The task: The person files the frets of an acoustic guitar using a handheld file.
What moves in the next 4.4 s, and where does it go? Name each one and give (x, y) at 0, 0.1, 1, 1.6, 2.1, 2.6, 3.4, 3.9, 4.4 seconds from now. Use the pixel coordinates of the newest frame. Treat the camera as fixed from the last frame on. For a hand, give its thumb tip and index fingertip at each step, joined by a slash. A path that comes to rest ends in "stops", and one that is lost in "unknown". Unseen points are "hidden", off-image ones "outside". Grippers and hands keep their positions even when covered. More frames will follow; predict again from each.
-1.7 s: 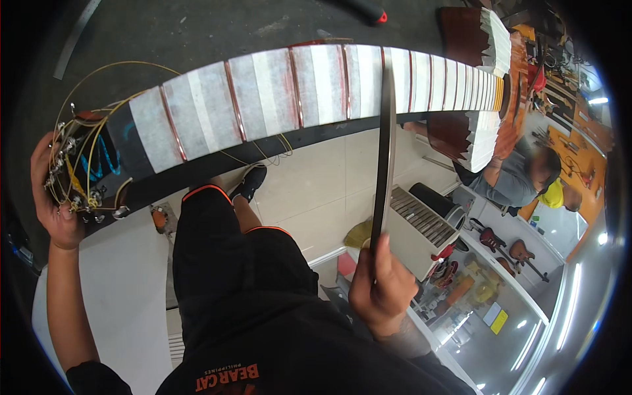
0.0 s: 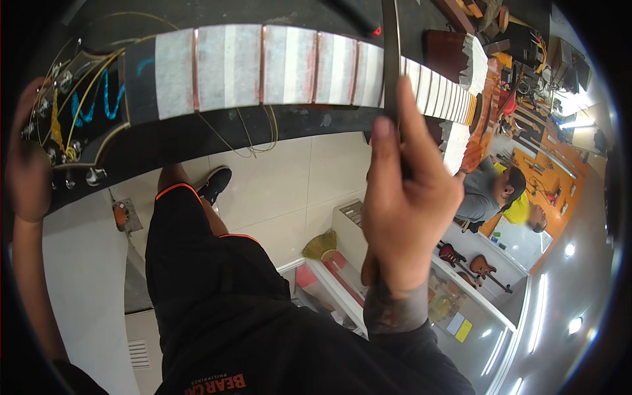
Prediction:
long metal file with wooden handle: (391, 69) (431, 71) (291, 225) (288, 210) (288, 176) (292, 195) (370, 214) (341, 146) (361, 108)
right hand: (384, 130)/(408, 85) (397, 142)/(430, 98) (301, 237)/(300, 226) (292, 226)/(292, 215) (279, 195)/(284, 186) (282, 211)/(287, 200) (344, 271)/(363, 256) (331, 256)/(353, 223) (347, 226)/(368, 182)

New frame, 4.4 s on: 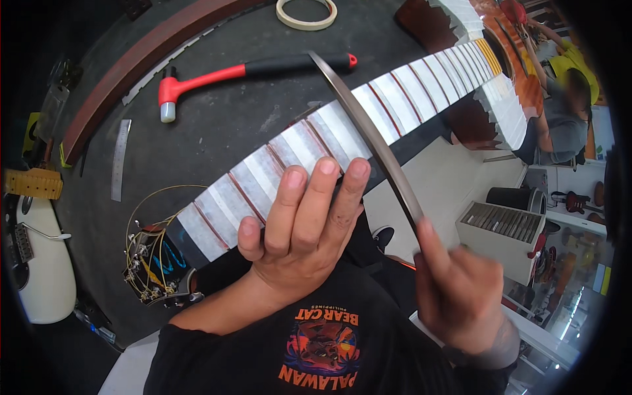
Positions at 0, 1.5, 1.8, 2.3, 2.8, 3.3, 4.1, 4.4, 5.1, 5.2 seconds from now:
long metal file with wooden handle: (380, 148) (409, 196) (357, 119) (359, 131) (388, 178) (398, 198) (364, 137) (377, 179) (459, 178) (458, 191)
left hand: (355, 202)/(353, 163) (355, 197)/(359, 160) (353, 193)/(353, 151) (352, 196)/(348, 154) (350, 199)/(353, 157) (351, 198)/(351, 155) (345, 194)/(341, 148) (338, 196)/(333, 150) (347, 217)/(346, 158) (340, 216)/(341, 146)
right hand: (429, 264)/(419, 219) (435, 285)/(436, 253) (405, 198)/(388, 141) (405, 217)/(391, 169) (429, 278)/(431, 241) (440, 286)/(434, 256) (406, 214)/(394, 165) (428, 271)/(422, 231) (468, 266)/(475, 230) (461, 273)/(475, 242)

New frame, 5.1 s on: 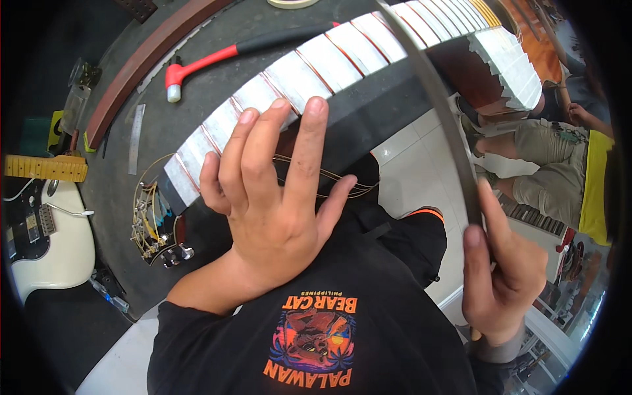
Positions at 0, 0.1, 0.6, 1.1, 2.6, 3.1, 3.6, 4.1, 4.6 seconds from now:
long metal file with wooden handle: (449, 123) (456, 145) (401, 151) (391, 171) (382, 153) (371, 145) (345, 107) (314, 72) (409, 141)
left hand: (335, 176)/(308, 103) (322, 173)/(296, 89) (308, 113)/(270, 61) (318, 119)/(280, 62) (325, 112)/(295, 61) unknown
right hand: (472, 233)/(475, 184) (469, 245)/(480, 204) (438, 247)/(440, 211) (435, 267)/(430, 229) (424, 252)/(418, 213) (416, 240)/(408, 201) (400, 207)/(384, 164) (369, 155)/(347, 106) (436, 205)/(425, 163)

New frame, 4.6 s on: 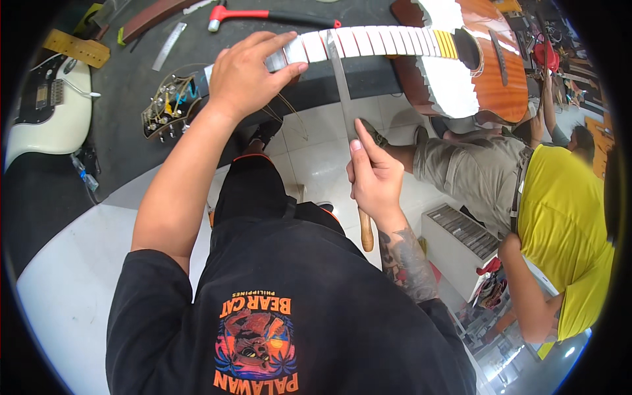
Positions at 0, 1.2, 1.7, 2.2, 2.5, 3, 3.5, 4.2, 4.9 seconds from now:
long metal file with wooden handle: (347, 104) (309, 87) (312, 111) (310, 90) (301, 60) (304, 65) (348, 108) (322, 128) (298, 44)
left hand: (299, 66)/(293, 35) (295, 83)/(288, 44) (292, 79)/(284, 40) (294, 81)/(288, 40) (291, 81)/(287, 39) (292, 81)/(288, 39) (295, 82)/(289, 39) (296, 78)/(296, 38) (289, 81)/(285, 40)
right hand: (350, 145)/(354, 121) (319, 141)/(323, 113) (320, 159)/(324, 130) (318, 143)/(322, 112) (308, 103)/(311, 73) (312, 112)/(314, 80) (344, 175)/(350, 143) (329, 194)/(332, 165) (305, 72)/(306, 44)

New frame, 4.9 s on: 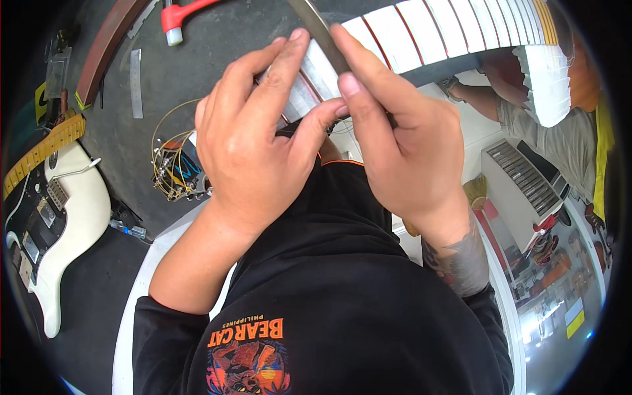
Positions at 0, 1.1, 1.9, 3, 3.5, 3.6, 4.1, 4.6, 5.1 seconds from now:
long metal file with wooden handle: (326, 41) (371, 117) (334, 49) (367, 146) (319, 32) (326, 61) (311, 36) (329, 73) (360, 135)
left hand: (329, 102)/(297, 37) (345, 100)/(331, 31) (330, 102)/(298, 36) (328, 95)/(302, 32) (334, 103)/(296, 37) (335, 106)/(292, 37) (325, 104)/(293, 35) stops
right hand: (355, 94)/(341, 39) (386, 188)/(392, 150) (362, 118)/(352, 62) (393, 226)/(397, 201) (354, 105)/(342, 51) (373, 148)/(364, 97) (362, 126)/(352, 71) (372, 169)/(370, 119) (393, 214)/(397, 181)

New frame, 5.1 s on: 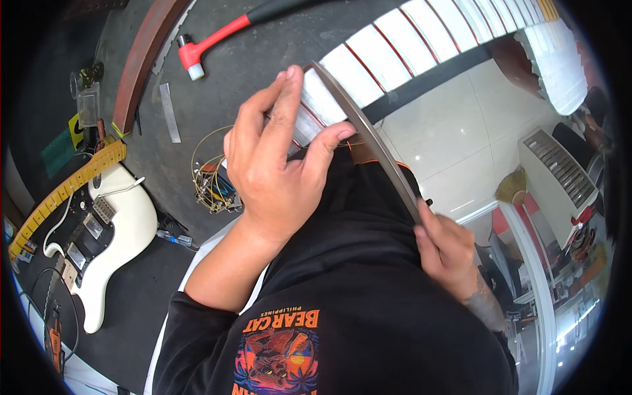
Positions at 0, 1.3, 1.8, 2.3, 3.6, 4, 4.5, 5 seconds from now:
long metal file with wooden handle: (376, 145) (389, 152) (369, 120) (400, 144) (399, 135) (352, 80) (411, 150) (350, 78)
left hand: (337, 125)/(296, 70) (334, 110)/(289, 62) (339, 111)/(302, 62) (339, 116)/(300, 67) (340, 114)/(307, 66) (341, 111)/(307, 63) (349, 110)/(314, 64) (344, 112)/(312, 70)
right hand: (414, 219)/(411, 188) (426, 231)/(425, 205) (413, 200)/(407, 162) (426, 225)/(426, 195) (426, 216)/(426, 187) (391, 142)/(381, 98) (437, 235)/(438, 216) (396, 155)/(380, 114)

